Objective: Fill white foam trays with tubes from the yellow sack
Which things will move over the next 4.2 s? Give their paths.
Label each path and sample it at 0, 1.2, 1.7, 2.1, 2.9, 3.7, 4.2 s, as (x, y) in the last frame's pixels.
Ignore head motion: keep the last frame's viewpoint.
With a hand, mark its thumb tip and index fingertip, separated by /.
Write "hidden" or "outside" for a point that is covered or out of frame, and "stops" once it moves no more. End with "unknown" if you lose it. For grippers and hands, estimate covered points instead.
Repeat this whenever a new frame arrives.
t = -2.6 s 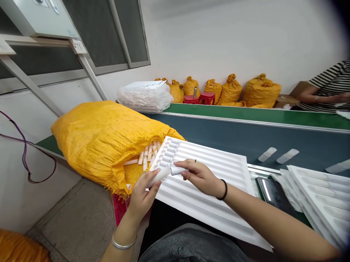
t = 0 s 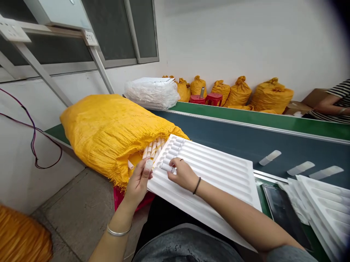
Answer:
white tube: (148, 167) (197, 179) (200, 181) (200, 169) hidden (271, 150) (271, 150)
white tube cap: (166, 167) (201, 176) (208, 181) (202, 173) hidden (263, 156) (263, 156)
white tube: hidden (133, 163) (133, 163) (133, 163) (132, 164) (147, 161) (170, 172)
white tube cap: (166, 166) (166, 166) (166, 166) (166, 166) (166, 166) (170, 164) (187, 166)
left hand: (148, 169)/(148, 159) (177, 182)/(186, 172) (186, 188)/(190, 177) (180, 186)/(187, 172) (129, 164)/(132, 163) (149, 163)/(138, 151) (169, 176)/(167, 180)
right hand: (169, 172)/(169, 167) (201, 173)/(195, 172) (203, 186)/(197, 175) (196, 186)/(191, 176) unknown

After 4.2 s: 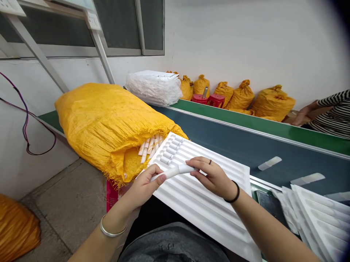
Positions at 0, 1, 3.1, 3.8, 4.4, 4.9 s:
white tube: (167, 174) (246, 144) (263, 147) stops
white tube cap: (186, 169) (238, 147) (254, 153) stops
white tube: hidden (146, 146) (172, 148) (177, 144) (171, 184) (168, 189)
white tube cap: hidden hidden hidden (204, 139) (191, 181) (184, 185)
left hand: (165, 176)/(162, 180) (147, 153)/(143, 147) (159, 163)/(158, 155) (167, 162)/(158, 156) (173, 185)/(172, 177) (178, 192)/(174, 178)
right hand: (193, 173)/(186, 164) (234, 149)/(236, 148) (206, 139)/(205, 141) (192, 163)/(187, 158) (194, 178)/(185, 170) (189, 188)/(180, 179)

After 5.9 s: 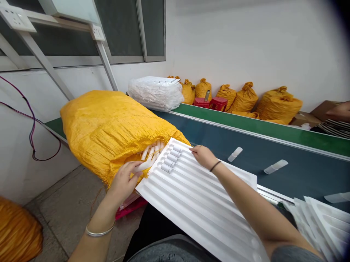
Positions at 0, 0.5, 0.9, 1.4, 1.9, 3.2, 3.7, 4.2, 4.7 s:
white tube: (143, 167) (137, 176) (151, 188) (153, 204) (161, 202) (232, 159) stops
white tube cap: hidden (181, 159) (177, 177) (176, 189) (180, 189) (226, 163) stops
white tube: hidden hidden hidden hidden hidden hidden (120, 188) (123, 173) (142, 174)
white tube cap: hidden hidden hidden hidden hidden hidden (174, 156) (180, 156) (181, 176)
left hand: (140, 172)/(142, 165) (149, 177)/(142, 162) (159, 185)/(153, 184) (161, 192)/(157, 196) (167, 203)/(168, 193) (123, 187)/(126, 181) (124, 187)/(120, 173) (122, 170)/(119, 167) (145, 172)/(146, 167)
right hand: (193, 152)/(190, 154) (185, 164)/(182, 159) (188, 180)/(178, 172) (193, 189)/(179, 185) (187, 183)/(180, 181) unknown

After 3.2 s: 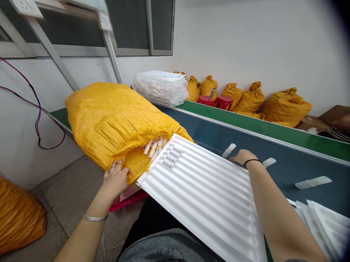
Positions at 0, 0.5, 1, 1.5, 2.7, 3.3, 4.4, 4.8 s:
white tube: hidden (124, 178) (127, 163) (147, 165) (165, 195) (228, 145) (240, 153) (240, 153)
white tube cap: hidden (178, 150) (184, 150) (187, 169) (181, 190) (222, 150) (250, 161) (250, 161)
white tube: hidden hidden hidden hidden hidden hidden (153, 165) (164, 173)
left hand: (124, 178)/(128, 173) (126, 179)/(122, 165) (125, 162)/(121, 159) (147, 165)/(149, 160) (166, 191)/(168, 176) (132, 157)/(135, 153) (150, 163)/(144, 159) (161, 171)/(158, 175)

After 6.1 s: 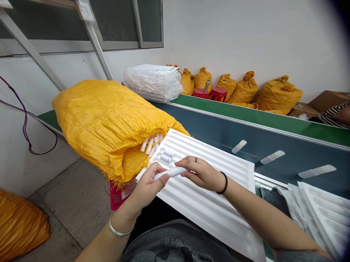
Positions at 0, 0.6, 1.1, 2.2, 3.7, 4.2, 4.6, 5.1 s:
white tube: (162, 175) (217, 137) (224, 138) stops
white tube cap: (178, 170) (212, 143) (220, 145) stops
white tube: hidden (145, 142) (141, 141) (160, 158) hidden hidden (226, 133) (228, 137)
white tube cap: hidden (168, 154) (168, 154) (181, 154) hidden hidden (221, 140) (222, 143)
left hand: (169, 174)/(163, 176) (144, 143)/(145, 145) (142, 145)/(141, 142) (159, 158)/(152, 154) unknown
right hand: (183, 175)/(174, 167) (211, 139)/(214, 141) (179, 151)/(179, 154) (185, 159)/(183, 154) unknown

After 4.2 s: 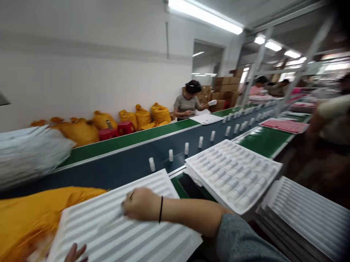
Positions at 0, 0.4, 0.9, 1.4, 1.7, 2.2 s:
white tube: hidden (131, 169) (127, 176) stops
white tube cap: hidden (133, 176) (129, 183) stops
right hand: (127, 215)/(129, 209) (130, 173)/(132, 170) (96, 206)/(101, 203) outside outside outside

